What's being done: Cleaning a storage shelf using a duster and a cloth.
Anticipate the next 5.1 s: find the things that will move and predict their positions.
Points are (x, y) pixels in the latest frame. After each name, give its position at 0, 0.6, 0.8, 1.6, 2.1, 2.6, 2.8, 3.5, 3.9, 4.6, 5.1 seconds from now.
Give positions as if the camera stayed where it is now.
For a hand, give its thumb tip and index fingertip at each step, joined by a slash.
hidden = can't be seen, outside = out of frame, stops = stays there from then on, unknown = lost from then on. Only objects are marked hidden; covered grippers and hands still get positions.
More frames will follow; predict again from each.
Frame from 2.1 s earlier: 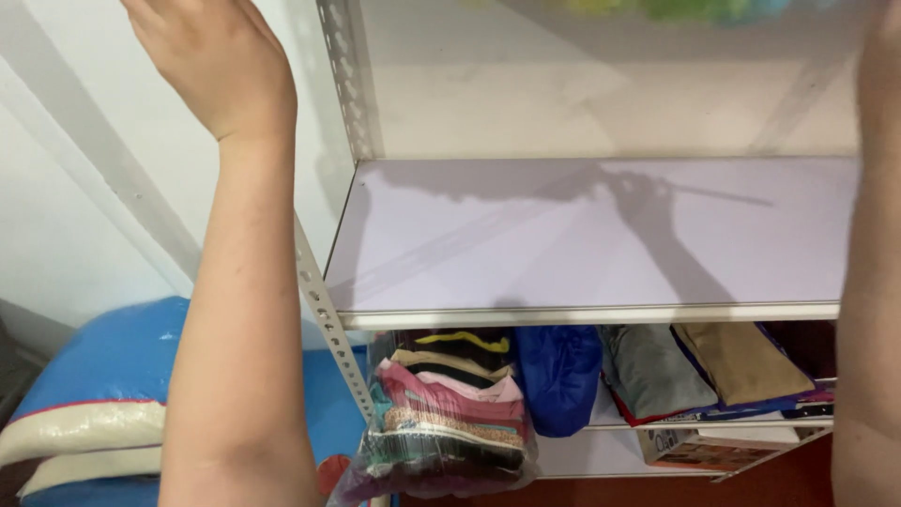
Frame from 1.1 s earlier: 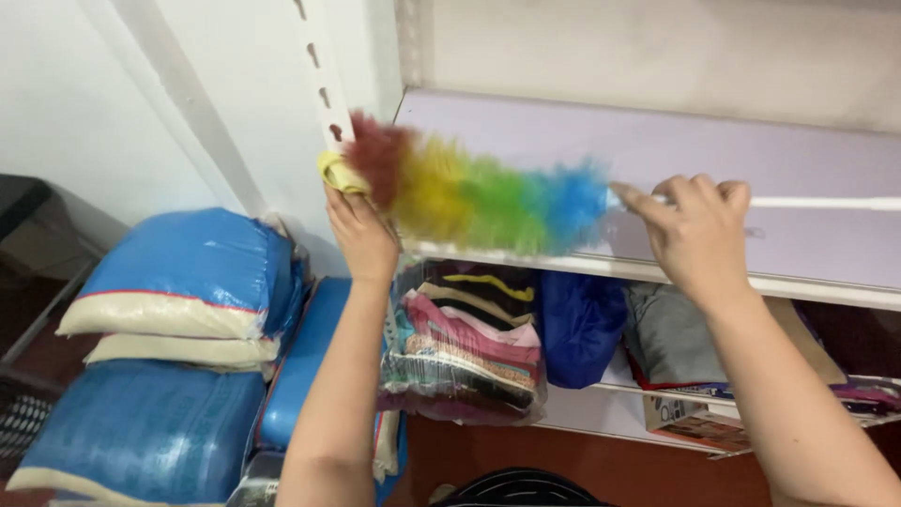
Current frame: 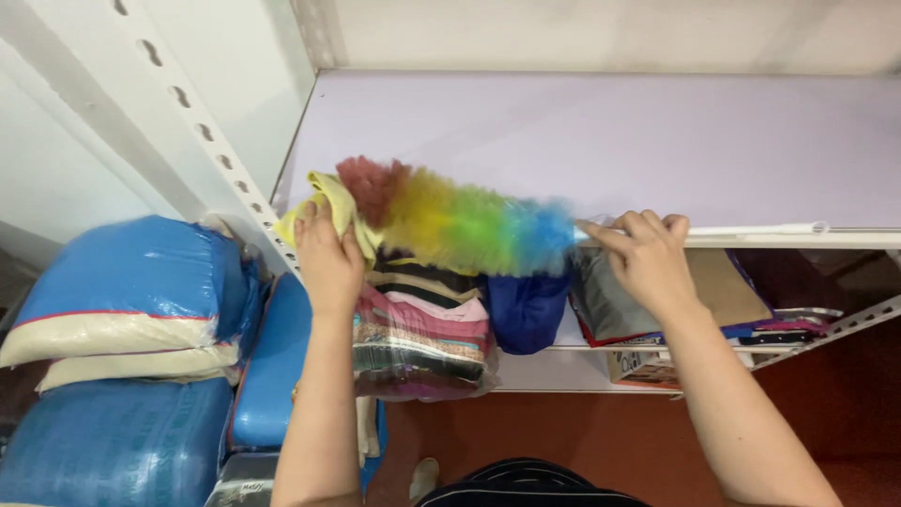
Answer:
rainbow feather duster: (486, 230) (503, 216) (473, 215) (577, 215) (653, 209) (717, 192) (723, 209) (738, 186) (769, 174) (766, 161) (811, 179)
yellow cloth: (328, 214) (334, 221) (319, 210) (339, 197) (443, 195) (505, 201) (521, 198) (581, 201) (602, 199) (590, 179) (582, 181)
left hand: (347, 227)/(326, 200) (352, 224)/(339, 207) (343, 209)/(323, 191) (366, 186)/(343, 161) (473, 190)/(452, 161) (539, 193)/(515, 164) (558, 191)/(532, 162) (617, 193)/(589, 165) (639, 192)/(612, 166) (626, 170)/(597, 148) (619, 175)/(587, 151)
right hand: (617, 242)/(583, 221) (603, 214)/(605, 207) (571, 210)/(574, 203) (684, 228)/(681, 214) (766, 219)/(765, 208) (827, 213)/(824, 203) (841, 212)/(836, 205) (855, 208)/(853, 198) (879, 216)/(879, 212) (871, 212)/(872, 208) outside

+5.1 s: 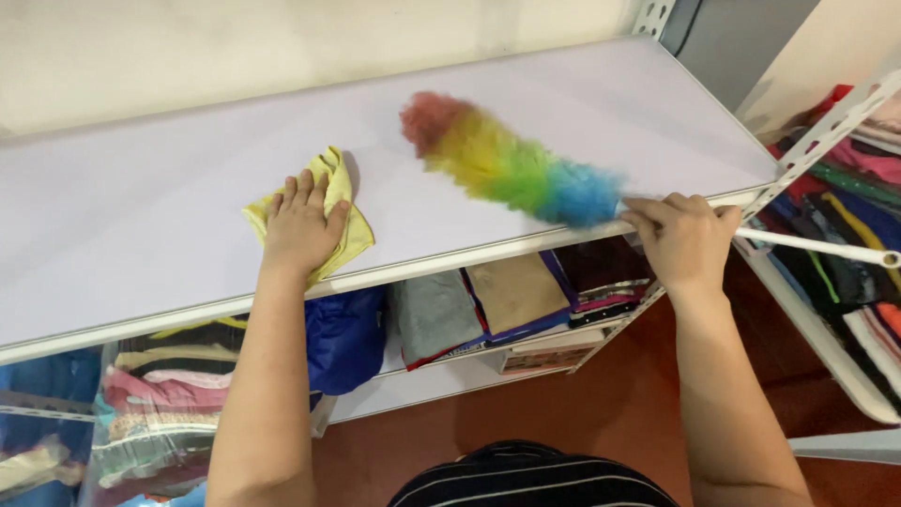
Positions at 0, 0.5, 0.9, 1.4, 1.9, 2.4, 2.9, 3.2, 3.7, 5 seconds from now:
rainbow feather duster: (528, 176) (610, 176) (669, 169) (805, 107) (740, 139) (719, 148) (743, 179) (763, 152) (746, 178) (846, 267)
yellow cloth: (315, 214) (412, 215) (502, 202) (612, 188) (667, 182) (660, 185) (658, 182) (668, 178) (679, 189) (872, 349)
left hand: (347, 203)/(324, 180) (445, 202)/(421, 173) (540, 191)/(512, 165) (653, 188)/(627, 160) (704, 182)/(685, 158) (702, 181)/(685, 157) (695, 181)/(684, 157) (705, 186)/(694, 162) (702, 216)/(716, 182) (876, 335)/(863, 311)
right hand: (628, 214)/(629, 210) (732, 224)/(737, 217) (793, 226)/(795, 221) outside (803, 217)/(807, 219) (758, 228)/(765, 224) (749, 259)/(751, 258) (774, 239)/(773, 237) (775, 260)/(781, 244) outside

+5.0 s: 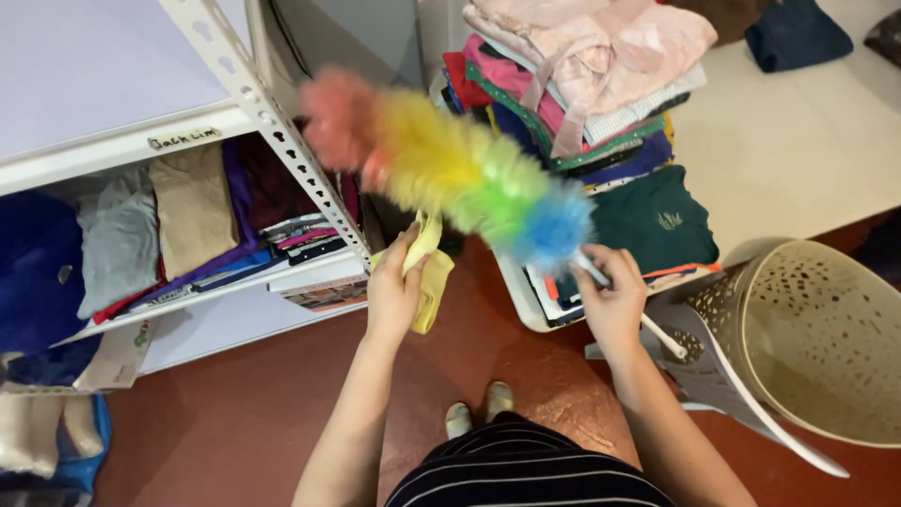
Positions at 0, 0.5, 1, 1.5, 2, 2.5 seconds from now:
rainbow feather duster: (486, 190) (584, 170) (718, 121) (703, 168) (673, 189) (673, 189)
yellow cloth: (422, 270) (492, 247) (654, 222) (663, 233) (637, 231) (544, 236)
left hand: (425, 255)/(419, 230) (497, 235)/(492, 208) (655, 212)/(643, 187) (666, 221)/(645, 201) (640, 227)/(626, 205) (589, 282)/(591, 261)
right hand: (575, 269)/(583, 254) (664, 254)/(681, 239) (769, 226)/(782, 217) (755, 242)/(763, 233) (691, 224)/(691, 200) (575, 243)/(573, 218)

